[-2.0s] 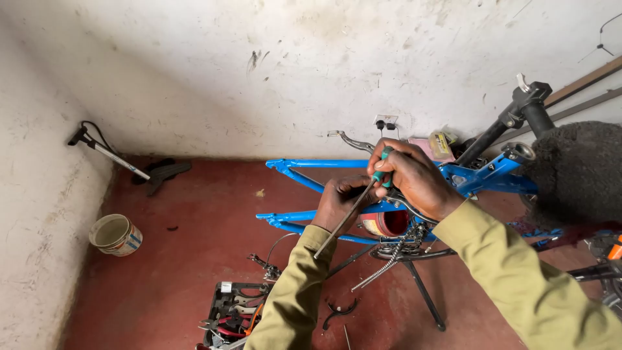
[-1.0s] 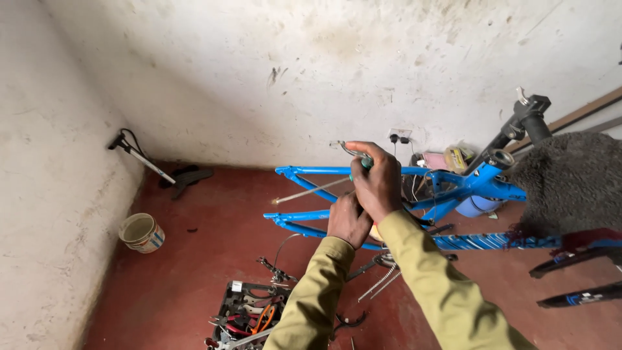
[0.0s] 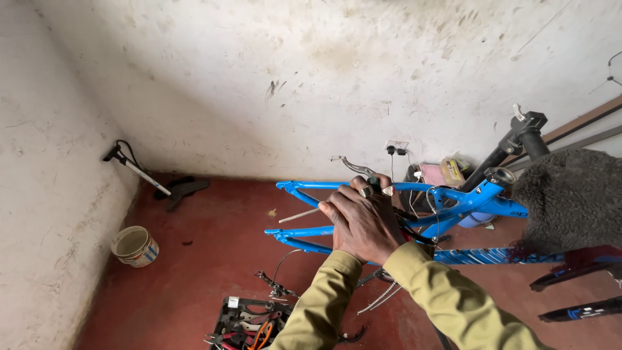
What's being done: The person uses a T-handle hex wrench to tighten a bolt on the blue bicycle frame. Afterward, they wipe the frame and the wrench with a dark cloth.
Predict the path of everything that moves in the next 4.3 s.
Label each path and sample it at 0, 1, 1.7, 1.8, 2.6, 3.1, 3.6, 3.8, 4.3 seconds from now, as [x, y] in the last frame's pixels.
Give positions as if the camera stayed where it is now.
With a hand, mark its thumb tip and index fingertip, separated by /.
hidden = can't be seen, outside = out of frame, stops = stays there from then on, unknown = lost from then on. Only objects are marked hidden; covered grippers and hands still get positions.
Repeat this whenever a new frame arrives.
green T-handle hex wrench: [340, 201] [383, 214] [407, 191] [405, 188] [385, 170] [359, 179] [364, 190] [378, 207] [399, 204]
left hand: [365, 183]/[359, 192] [389, 208]/[387, 215] [391, 208]/[384, 214] [390, 207]/[386, 211] [397, 227]/[391, 206] [386, 204]/[385, 204] [395, 208]/[385, 199] [397, 199]/[389, 206] [382, 184]/[394, 174]
right hand: [342, 212]/[347, 211] [357, 301]/[373, 272] [488, 212]/[457, 199] [491, 211]/[450, 185] [378, 94]/[376, 141] [299, 175]/[282, 153] [273, 224]/[294, 220] [324, 270]/[351, 284] [438, 286]/[430, 249]

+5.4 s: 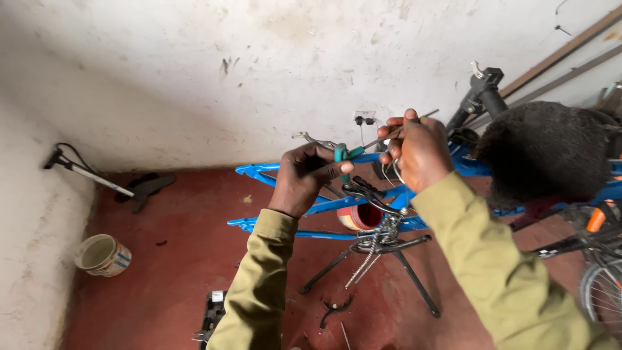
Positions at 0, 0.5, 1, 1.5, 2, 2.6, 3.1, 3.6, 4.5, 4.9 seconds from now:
green T-handle hex wrench: [365, 148] [361, 166] [356, 188] [376, 158] [358, 144] [324, 171] [365, 184] [372, 149] [326, 166] [357, 189]
left hand: [357, 163]/[343, 161] [341, 171]/[337, 165] [363, 170]/[358, 159] [349, 165]/[351, 162] [353, 172]/[344, 163] [357, 174]/[351, 166] [360, 175]/[356, 167] [352, 168]/[359, 155] [352, 176]/[355, 173] [336, 176]/[353, 137]
right hand: [415, 109]/[391, 124] [272, 153]/[278, 157] [355, 265]/[359, 273] [444, 159]/[472, 159] [386, 113]/[383, 119] [225, 213]/[254, 205] [398, 257]/[395, 224] [444, 130]/[432, 145] [269, 191]/[272, 188] [358, 262]/[348, 250]

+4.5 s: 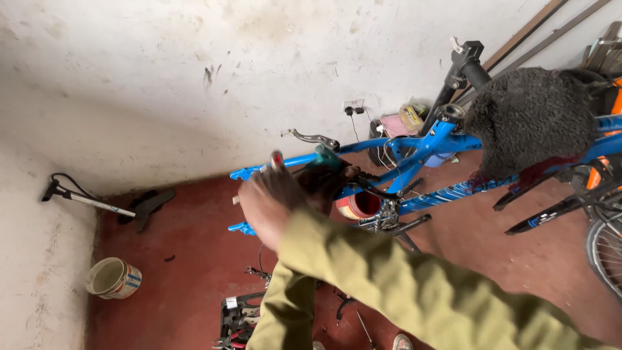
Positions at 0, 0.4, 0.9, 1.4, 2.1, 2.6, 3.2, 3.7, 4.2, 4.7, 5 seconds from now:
green T-handle hex wrench: [317, 163] [347, 183] [346, 142] [325, 146] [330, 181] [372, 175] [355, 146] [330, 147] [285, 238] [365, 163] [362, 143]
left hand: [345, 170]/[347, 166] [327, 172]/[338, 132] [361, 147]/[335, 143] [330, 148]/[321, 154] [351, 157]/[350, 160] [359, 165]/[357, 163] [337, 165]/[355, 171] [341, 165]/[346, 158] [352, 178]/[348, 168] [346, 185]/[347, 172] [324, 183]/[324, 168]
right hand: [264, 195]/[267, 192] [357, 253]/[346, 242] [424, 117]/[458, 121] [311, 122]/[320, 121] [293, 267]/[321, 260] [433, 227]/[427, 217] [413, 105]/[415, 127] [314, 135]/[344, 115] [278, 229]/[306, 219] [392, 179]/[389, 177] [395, 138]/[399, 120]

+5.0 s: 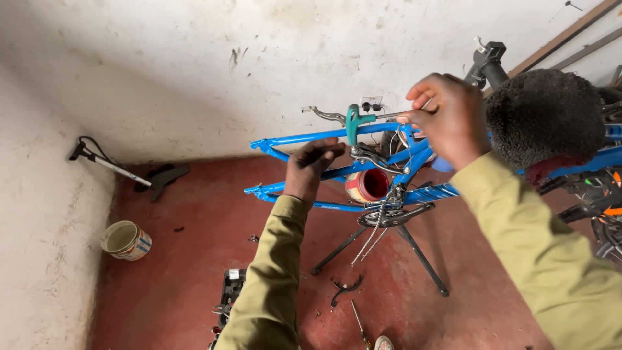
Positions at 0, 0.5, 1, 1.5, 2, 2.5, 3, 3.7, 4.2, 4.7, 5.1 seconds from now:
green T-handle hex wrench: [375, 118] [376, 111] [355, 112] [299, 137] [342, 91] [369, 78] [364, 88] [335, 102] [347, 100] [350, 90] [344, 76]
left hand: [336, 154]/[337, 140] [371, 114]/[364, 105] [356, 121]/[356, 105] [354, 142]/[352, 131] [322, 130]/[303, 108] [358, 145]/[359, 135] [358, 147]/[364, 144] [341, 170]/[332, 178] [345, 169]/[345, 173] [350, 160]/[348, 151] [346, 162]/[354, 149]
right hand: [406, 116]/[411, 99] [404, 96]/[419, 88] [345, 78]/[358, 60] [285, 144]/[266, 125] [370, 86]/[356, 81] [376, 50]/[363, 39] [364, 65]/[355, 50] [326, 85]/[327, 80] [318, 88]/[323, 91] [333, 64]/[346, 30] [334, 60]/[338, 27]

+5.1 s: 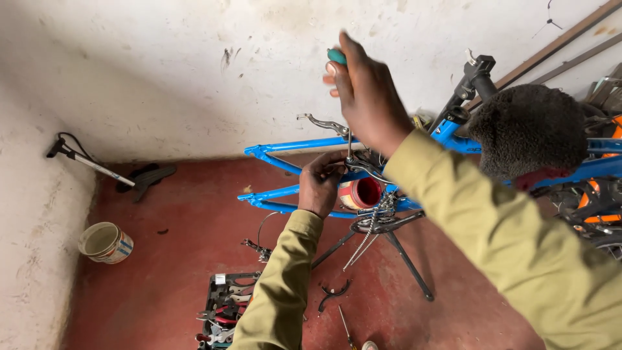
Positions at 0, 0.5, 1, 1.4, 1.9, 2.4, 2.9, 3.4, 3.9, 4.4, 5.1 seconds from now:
green T-handle hex wrench: [342, 83] [328, 88] [336, 114] [332, 100] [346, 96] [327, 92] [338, 90] [335, 92] [344, 91] [352, 96] [342, 102]
left hand: [340, 168]/[348, 155] [341, 170]/[349, 155] [350, 177]/[349, 164] [345, 125]/[346, 118] [356, 127]/[349, 128] [362, 131]/[346, 132] [348, 119]/[348, 114] [357, 117]/[352, 110] [354, 122]/[351, 124] [351, 89]/[344, 49] [341, 61]/[340, 27]
right hand: [334, 67]/[338, 33] [347, 94]/[315, 76] [317, 39]/[351, 99] [306, 105]/[300, 56] [358, 53]/[338, 61] [313, 83]/[305, 91] [351, 149]/[354, 123] [354, 99]/[363, 73] [346, 93]/[332, 56] [349, 47]/[346, 54] [338, 126]/[329, 128]

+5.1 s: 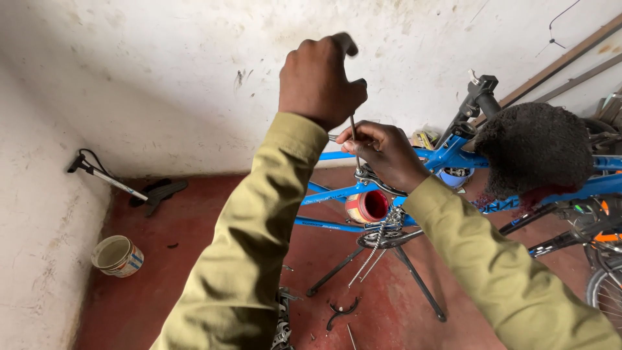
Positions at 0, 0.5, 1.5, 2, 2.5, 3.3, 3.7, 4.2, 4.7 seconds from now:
green T-handle hex wrench: [352, 122] [357, 117] [356, 114] [356, 114] [352, 114] [355, 112] [343, 105] [308, 187] [337, 205]
small metal bolt: [360, 171] [357, 171] [360, 172] [359, 173] [357, 171] [358, 173] [361, 166] [363, 159] [365, 154]
left hand: [351, 84]/[350, 55] [360, 81]/[364, 79] [383, 103]/[329, 75] [352, 74]/[371, 87] [362, 89]/[334, 111] [374, 93]/[363, 61] [348, 81]/[339, 75] [294, 156]/[306, 162] [318, 170]/[328, 177]
right hand: [348, 143]/[340, 145] [351, 148]/[348, 146] [358, 147]/[350, 155] [358, 155]/[349, 163] [360, 155]/[350, 164] [360, 163]/[352, 169] [359, 165]/[351, 165] [357, 175]/[350, 168] [370, 156]/[367, 147]

